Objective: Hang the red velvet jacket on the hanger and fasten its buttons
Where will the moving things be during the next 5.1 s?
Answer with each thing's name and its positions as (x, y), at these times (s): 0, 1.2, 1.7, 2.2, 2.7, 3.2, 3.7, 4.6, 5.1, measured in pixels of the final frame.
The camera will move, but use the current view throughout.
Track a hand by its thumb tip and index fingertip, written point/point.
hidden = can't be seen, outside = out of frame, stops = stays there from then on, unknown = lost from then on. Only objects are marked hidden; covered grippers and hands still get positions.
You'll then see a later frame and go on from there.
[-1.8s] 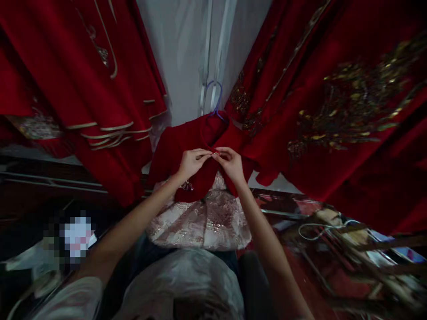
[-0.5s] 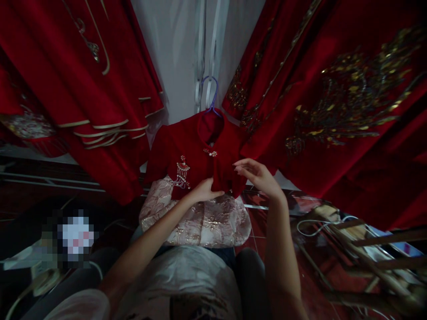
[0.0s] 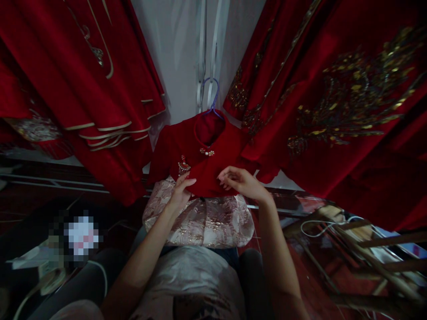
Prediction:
left hand: (197, 178)/(200, 173) (187, 165)/(186, 161) (189, 165)/(188, 161) (185, 169)/(184, 164) (193, 189)/(194, 186) (193, 187)/(194, 184) (191, 184)/(192, 182) (194, 187)/(193, 183) (192, 188)/(191, 185)
right hand: (222, 178)/(220, 179) (195, 164)/(197, 164) (192, 160)/(193, 161) (196, 170)/(194, 166) (200, 191)/(203, 189) (201, 187)/(204, 186) (199, 187)/(202, 186) (197, 183)/(200, 184) (197, 183)/(200, 183)

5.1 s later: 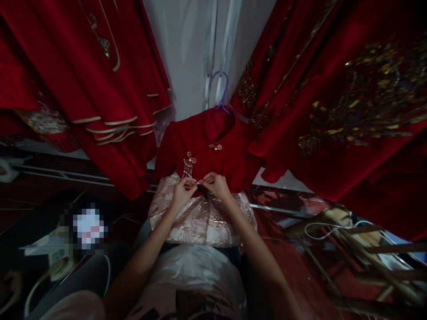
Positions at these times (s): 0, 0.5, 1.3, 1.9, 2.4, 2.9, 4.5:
red velvet jacket: (205, 153) (205, 154) (205, 155) (207, 154) (210, 155) (212, 154) (205, 132)
left hand: (195, 185)/(194, 182) (197, 186)/(197, 183) (189, 164)/(192, 163) (193, 160)/(196, 159) (215, 158)/(216, 155) (221, 152)/(221, 151) unknown
right hand: (201, 181)/(204, 181) (201, 185)/(203, 182) (213, 195)/(213, 191) (212, 192)/(212, 189) (216, 202)/(213, 197) (219, 200)/(213, 195) (251, 129)/(254, 129)

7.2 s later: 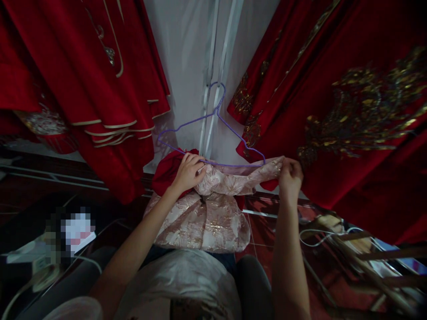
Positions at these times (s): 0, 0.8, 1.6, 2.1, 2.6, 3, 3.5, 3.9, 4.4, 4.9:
red velvet jacket: (168, 172) (168, 172) (168, 172) (168, 172) (167, 175) (162, 161) (175, 153) (181, 155) (192, 149) (201, 147)
pink brocade dress: (207, 204) (201, 202) (201, 198) (201, 197) (202, 197) (201, 199) (203, 201) (200, 205) stops
left hand: (206, 169)/(206, 172) (186, 149)/(187, 151) (161, 135)/(164, 135) (168, 134)/(170, 137) (176, 147)/(174, 148) (169, 109)/(168, 117) (212, 126)/(203, 138) (198, 124)/(197, 126) (198, 133)/(201, 121) (201, 137)/(202, 122)
right hand: (288, 160)/(284, 162) (248, 137)/(247, 137) (249, 135)/(248, 136) (249, 136)/(248, 137) (251, 136)/(249, 137) (247, 138)/(248, 140) (246, 129)/(248, 142) (214, 142)/(221, 143) (227, 130)/(232, 125) (277, 146)/(276, 137)

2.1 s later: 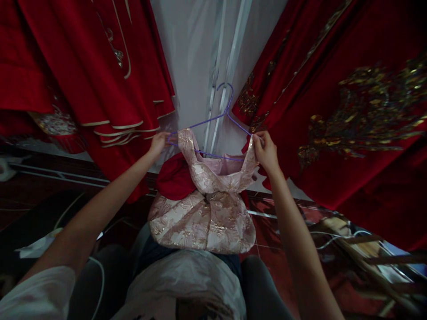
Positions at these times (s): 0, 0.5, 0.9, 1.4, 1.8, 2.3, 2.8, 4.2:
red velvet jacket: (174, 178) (175, 176) (175, 163) (195, 157) (191, 156) (200, 150) (209, 148) (200, 163)
pink brocade dress: (207, 197) (208, 197) (208, 201) (209, 202) (201, 224) stops
left hand: (174, 134)/(175, 138) (181, 147)/(179, 148) (176, 110)/(175, 118) (219, 128)/(210, 139) (204, 124)/(202, 126) (204, 134)/(206, 122) (207, 138)/(207, 123) (200, 153)/(201, 140)
right hand: (256, 137)/(254, 138) (257, 137)/(255, 138) (254, 139)/(255, 141) (252, 130)/(254, 143) (220, 142)/(226, 144) (232, 131)/(237, 126) (283, 147)/(282, 138) (217, 158)/(223, 153)

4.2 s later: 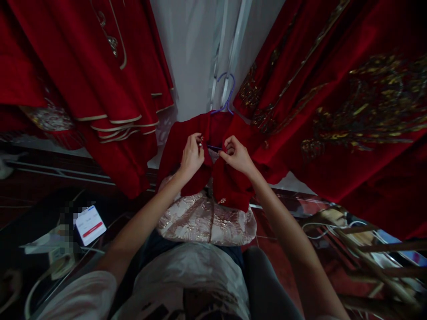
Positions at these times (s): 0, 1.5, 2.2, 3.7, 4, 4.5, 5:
left hand: (201, 147)/(202, 134) (218, 156)/(220, 153) (224, 155)/(224, 156) (202, 164)/(197, 163) (197, 163)/(197, 160) (198, 164)/(198, 160) (197, 171)/(196, 165)
right hand: (220, 152)/(225, 147) (223, 151)/(223, 147) (226, 155)/(225, 143) (212, 175)/(217, 169) (211, 168)/(212, 161) (205, 161)/(204, 157) (212, 168)/(209, 166)

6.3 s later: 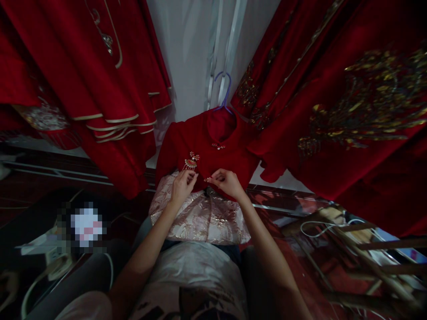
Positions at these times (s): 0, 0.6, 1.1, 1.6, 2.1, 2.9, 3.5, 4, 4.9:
left hand: (197, 177)/(196, 175) (197, 182)/(197, 178) (195, 181)/(194, 177) (197, 184)/(198, 180) (199, 185)/(199, 183) (198, 183)/(198, 181) (200, 185)/(197, 184) (200, 185)/(197, 185) (198, 157)/(199, 157)
right hand: (208, 179)/(211, 179) (201, 176)/(203, 177) (203, 176)/(204, 175) (203, 183)/(205, 179) (204, 183)/(204, 181) (203, 183)/(205, 182) (203, 184)/(204, 183) (202, 184)/(203, 183) (218, 185)/(218, 183)

